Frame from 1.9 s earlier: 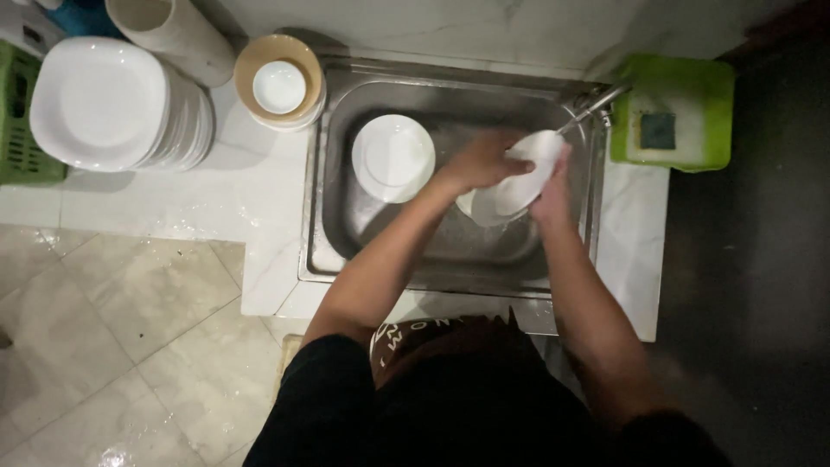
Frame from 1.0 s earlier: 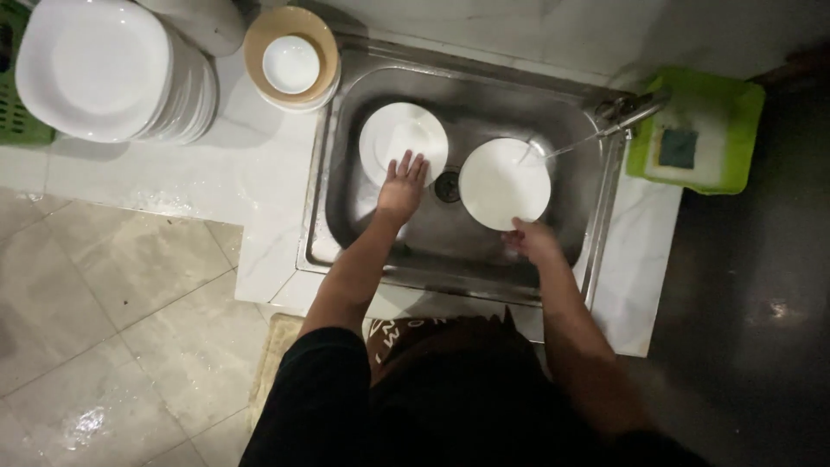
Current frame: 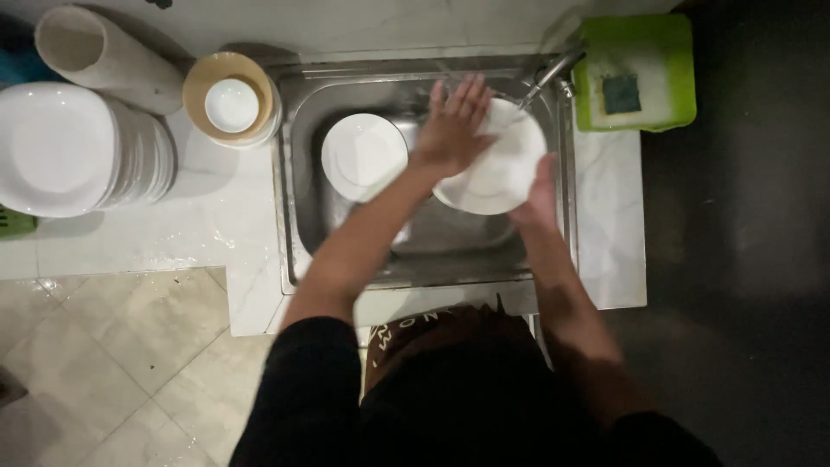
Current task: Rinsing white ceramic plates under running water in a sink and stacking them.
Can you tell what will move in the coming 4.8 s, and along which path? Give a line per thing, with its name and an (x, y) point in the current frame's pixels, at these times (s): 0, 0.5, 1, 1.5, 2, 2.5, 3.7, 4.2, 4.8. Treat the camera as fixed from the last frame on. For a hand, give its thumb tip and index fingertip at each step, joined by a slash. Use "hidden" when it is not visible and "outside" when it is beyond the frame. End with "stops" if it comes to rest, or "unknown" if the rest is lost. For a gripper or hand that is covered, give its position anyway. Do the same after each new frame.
white round plate: (492, 157) (493, 148) (502, 115) (499, 141) (545, 156) (452, 167) (362, 151) stops
white round plate: hidden hidden (457, 170) (457, 170) (457, 170) (457, 170) (476, 147) (510, 133) (503, 114)
left hand: (501, 143)/(495, 97) (499, 152)/(491, 104) (497, 156)/(499, 141) (474, 121)/(469, 122) (564, 107)/(544, 104) (439, 176)/(435, 164) (464, 126)/(461, 143) (535, 153)/(533, 159) (529, 167)/(538, 131)
right hand: (564, 145)/(517, 139) (563, 128)/(506, 121) (504, 104)/(510, 111) (531, 137)/(539, 133) (543, 196)/(552, 161) (503, 152)/(518, 137) (487, 189)/(495, 191) (548, 153)/(522, 145) (569, 122)/(534, 116)

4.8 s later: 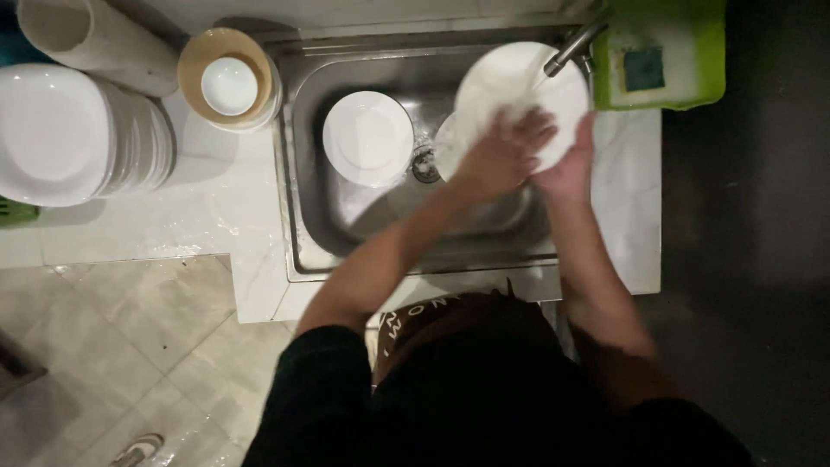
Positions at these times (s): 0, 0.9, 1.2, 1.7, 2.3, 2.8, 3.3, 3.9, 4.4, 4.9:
white round plate: (521, 108) (515, 125) (514, 130) (523, 127) (401, 125) (362, 142) (368, 134) stops
white round plate: hidden hidden hidden (467, 163) (467, 163) (463, 147) (494, 126) (516, 112) (540, 121) (526, 133)
left hand: (543, 157)/(554, 118) (559, 158)/(565, 116) (523, 67)/(515, 89) (522, 107)/(486, 88) (398, 138)/(394, 134) (378, 175)/(388, 151) (419, 149)/(406, 117) (515, 156)/(532, 127) (520, 126)/(495, 72) (546, 168)/(551, 141)
right hand: (588, 109)/(550, 102) (570, 105)/(552, 112) (566, 130)/(528, 111) (570, 138)/(537, 123) (515, 160)/(523, 164) (496, 169)/(508, 169) (563, 124)/(539, 118) (575, 124)/(537, 118) (591, 141)/(555, 113) (566, 102)/(541, 117)

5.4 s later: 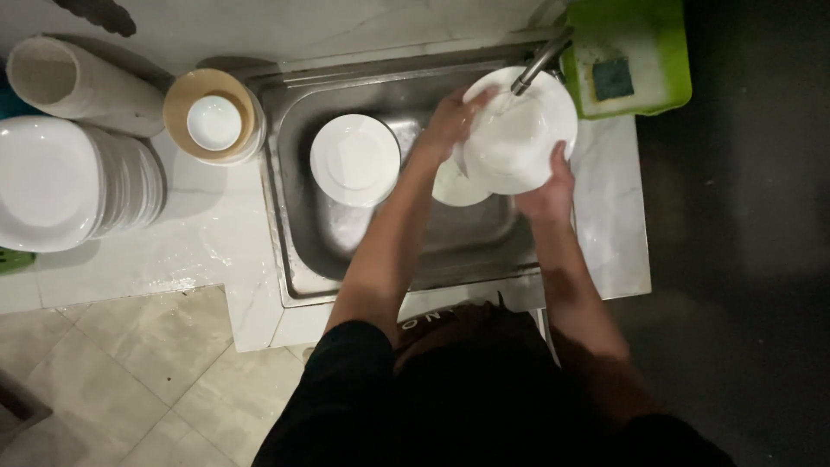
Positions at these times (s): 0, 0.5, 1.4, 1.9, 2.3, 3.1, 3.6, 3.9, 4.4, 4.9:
white round plate: (519, 131) (465, 114) (348, 159) (354, 157) (354, 157) (354, 157) (354, 157) (354, 157) (354, 157) hidden
white round plate: (458, 180) (458, 180) (463, 160) (491, 153) (510, 132) (517, 129) (507, 136) (511, 140) (421, 170) (354, 163)
left hand: (491, 87)/(485, 101) (463, 109)/(464, 103) (369, 190)/(375, 169) (446, 142)/(432, 118) (526, 160)/(531, 120) (503, 129)/(489, 110) (504, 82)/(497, 78) (510, 129)/(501, 121) (414, 182)/(413, 183) (373, 194)/(379, 174)
right hand: (558, 141)/(527, 123) (516, 92)/(479, 81) (479, 188)/(486, 194) (536, 153)/(532, 149) (580, 137)/(536, 121) (539, 131)/(511, 141) (558, 127)/(521, 109) (550, 151)/(516, 137) (472, 186)/(495, 192) (479, 183)/(498, 183)

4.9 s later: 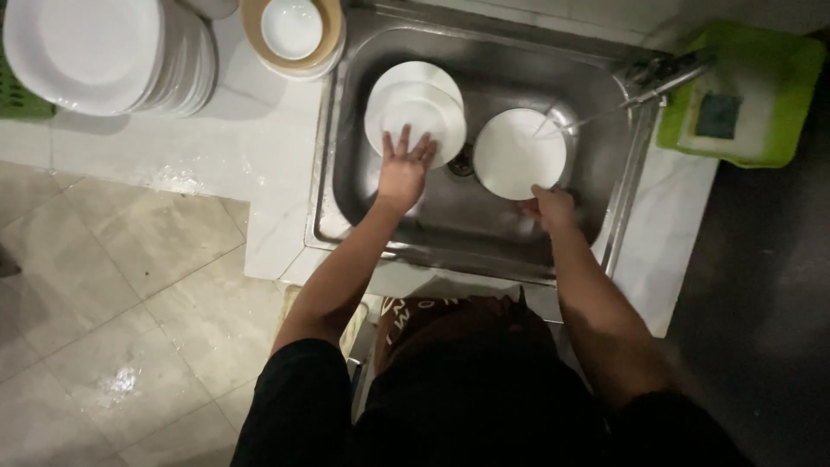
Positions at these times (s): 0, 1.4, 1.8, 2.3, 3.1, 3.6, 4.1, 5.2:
white round plate: (520, 154) (597, 155) (603, 147) (584, 170) (578, 130) (446, 125) (419, 109) (422, 114)
white round plate: hidden hidden (525, 164) (525, 164) (525, 164) (525, 164) (522, 150) (621, 164)
left hand: (422, 162)/(435, 144) (573, 211)/(593, 177) (569, 153)/(567, 147) (599, 90)/(584, 99) (544, 144)/(540, 134) (435, 161)/(454, 144) (425, 167)/(436, 134) (566, 136)/(546, 85)
right hand: (528, 184)/(544, 190) (635, 155)/(591, 145) (621, 98)/(605, 102) (558, 193)/(572, 173) (591, 127)/(608, 125) (516, 189)/(527, 198) (515, 185)/(523, 190) (646, 180)/(611, 148)

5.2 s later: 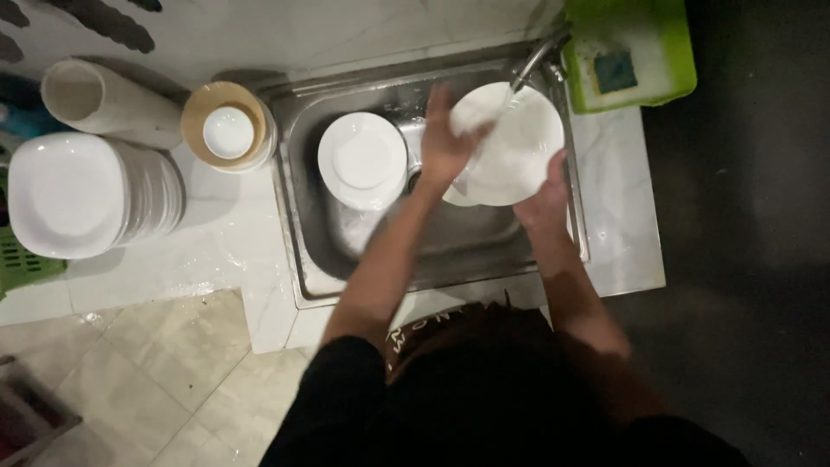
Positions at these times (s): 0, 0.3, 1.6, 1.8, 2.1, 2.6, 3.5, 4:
white round plate: (504, 144) (518, 133) (346, 168) (343, 164) (353, 158) stops
white round plate: hidden (458, 164) (458, 164) (450, 162) (454, 155) (473, 139) (522, 136) (487, 126)
left hand: (490, 132)/(458, 96) (507, 149)/(515, 125) (375, 195)/(384, 178) (375, 196)/(381, 175) (383, 193)/(386, 168) (453, 123)/(447, 102) (522, 116)/(541, 113) (448, 146)/(465, 122)
right hand: (569, 145)/(531, 128) (544, 136)/(523, 145) (477, 186)/(492, 189) (476, 183)/(483, 188) (483, 163)/(490, 157) (536, 129)/(502, 126) (525, 150)/(512, 157) (514, 117)/(520, 113)

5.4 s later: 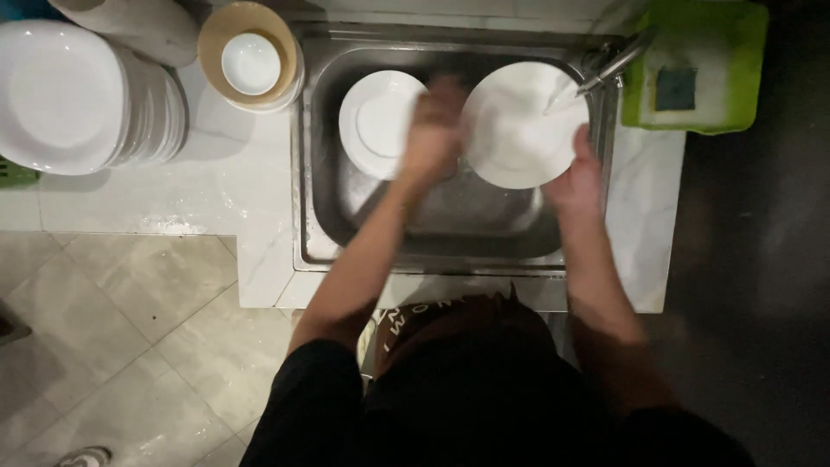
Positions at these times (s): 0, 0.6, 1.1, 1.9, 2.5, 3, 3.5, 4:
white round plate: (525, 125) (564, 144) (544, 123) (391, 136) (398, 126) (421, 126) (511, 134) (514, 140)
left hand: (455, 117)/(445, 88) (553, 120)/(527, 82) (512, 112)/(537, 106) (366, 141)/(354, 139) (377, 136)/(343, 130) (399, 134)/(385, 123) (500, 131)/(477, 116) (574, 109)/(577, 109)
right hand: (583, 120)/(553, 113) (612, 166)/(576, 137) (558, 132)/(563, 125) (503, 119)/(511, 117) (426, 125)/(439, 112) (450, 130)/(450, 124) (532, 164)/(544, 185) (552, 156)/(557, 154)

